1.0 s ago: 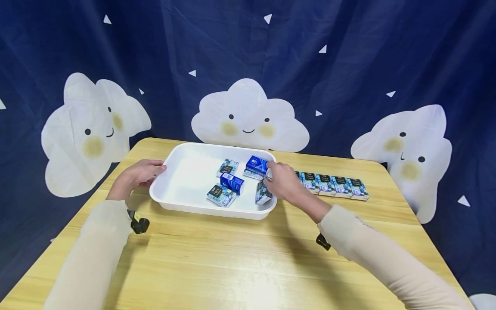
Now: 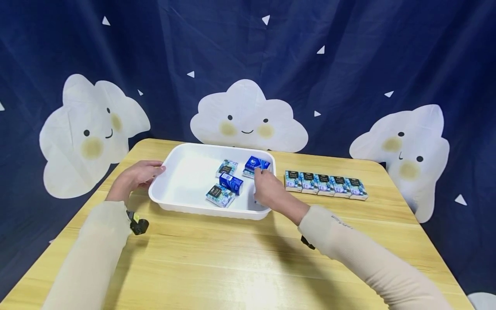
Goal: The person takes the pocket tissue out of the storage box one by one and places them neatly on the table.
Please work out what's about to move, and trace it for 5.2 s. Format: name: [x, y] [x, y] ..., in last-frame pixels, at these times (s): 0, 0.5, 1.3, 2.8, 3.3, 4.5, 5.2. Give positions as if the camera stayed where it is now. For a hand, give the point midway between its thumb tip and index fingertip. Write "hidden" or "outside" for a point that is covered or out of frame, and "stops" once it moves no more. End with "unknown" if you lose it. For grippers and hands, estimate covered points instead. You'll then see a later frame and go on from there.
light blue floral tissue pack: [258, 195] [257, 195] [256, 195] [282, 171] [287, 179] [289, 199] [288, 198]
right hand: [255, 182] [257, 188] [259, 188] [284, 172] [289, 181] [290, 198] [288, 197]

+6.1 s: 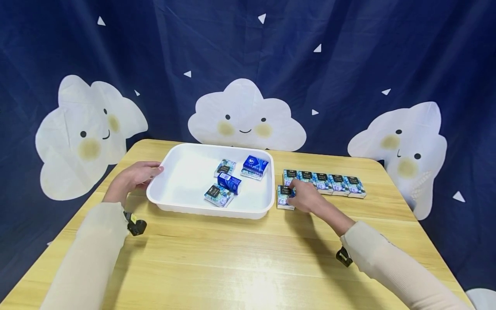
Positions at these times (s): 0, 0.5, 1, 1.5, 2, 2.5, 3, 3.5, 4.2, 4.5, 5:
light blue floral tissue pack: [219, 195] [219, 195] [219, 195] [219, 195] [219, 195] [219, 195] [215, 194] [215, 195] [217, 194] [220, 191] [229, 181]
right hand: [287, 195] [288, 195] [285, 182] [265, 174] [235, 186] [221, 194] [214, 197] [215, 196] [220, 196] [222, 192] [230, 183]

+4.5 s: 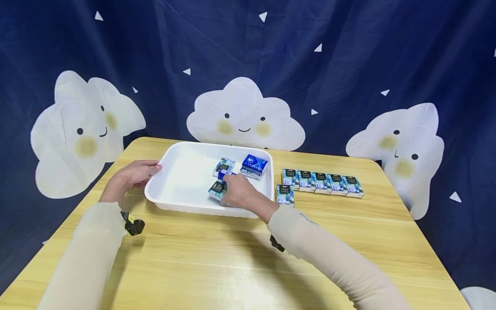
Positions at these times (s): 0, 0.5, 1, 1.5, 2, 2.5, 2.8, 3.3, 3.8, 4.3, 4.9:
light blue floral tissue pack: [219, 190] [228, 180] [246, 173] [276, 171] [295, 178] [304, 192] [304, 198] stops
right hand: [221, 191] [230, 182] [248, 175] [277, 171] [295, 178] [303, 190] [304, 198] [300, 200] [303, 199] stops

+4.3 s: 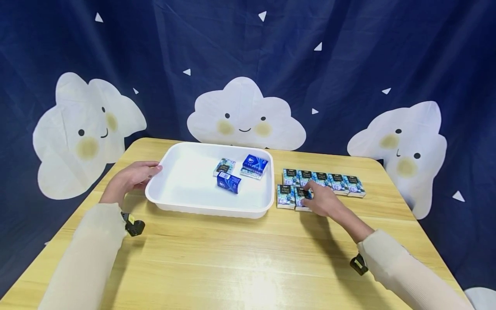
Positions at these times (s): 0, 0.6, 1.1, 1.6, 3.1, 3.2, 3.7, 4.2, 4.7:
right hand: [302, 196] [302, 195] [297, 182] [272, 167] [224, 178] [224, 180] [224, 183] [225, 184] [229, 184]

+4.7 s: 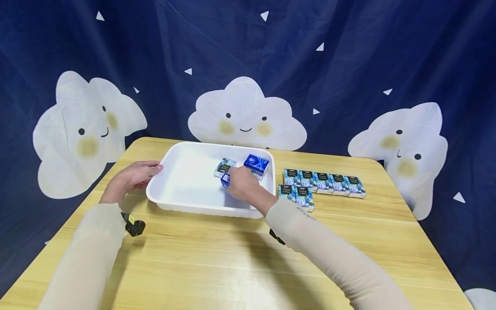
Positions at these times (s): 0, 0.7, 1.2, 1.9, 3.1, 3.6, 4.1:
dark blue tissue pack: [227, 180] [240, 176] [263, 169] [302, 170] [327, 204] stops
right hand: [230, 184] [242, 178] [264, 170] [302, 167] [333, 206] unknown

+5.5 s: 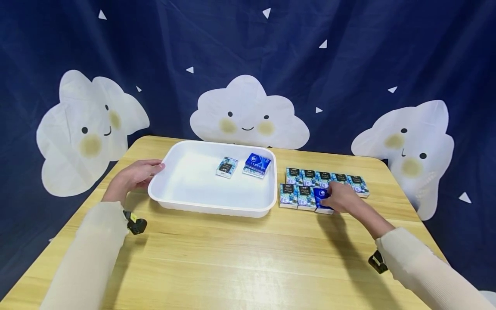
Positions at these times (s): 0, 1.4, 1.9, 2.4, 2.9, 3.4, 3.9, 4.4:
right hand: [324, 201] [285, 163] [259, 162] [252, 168] [251, 173] [254, 168] stops

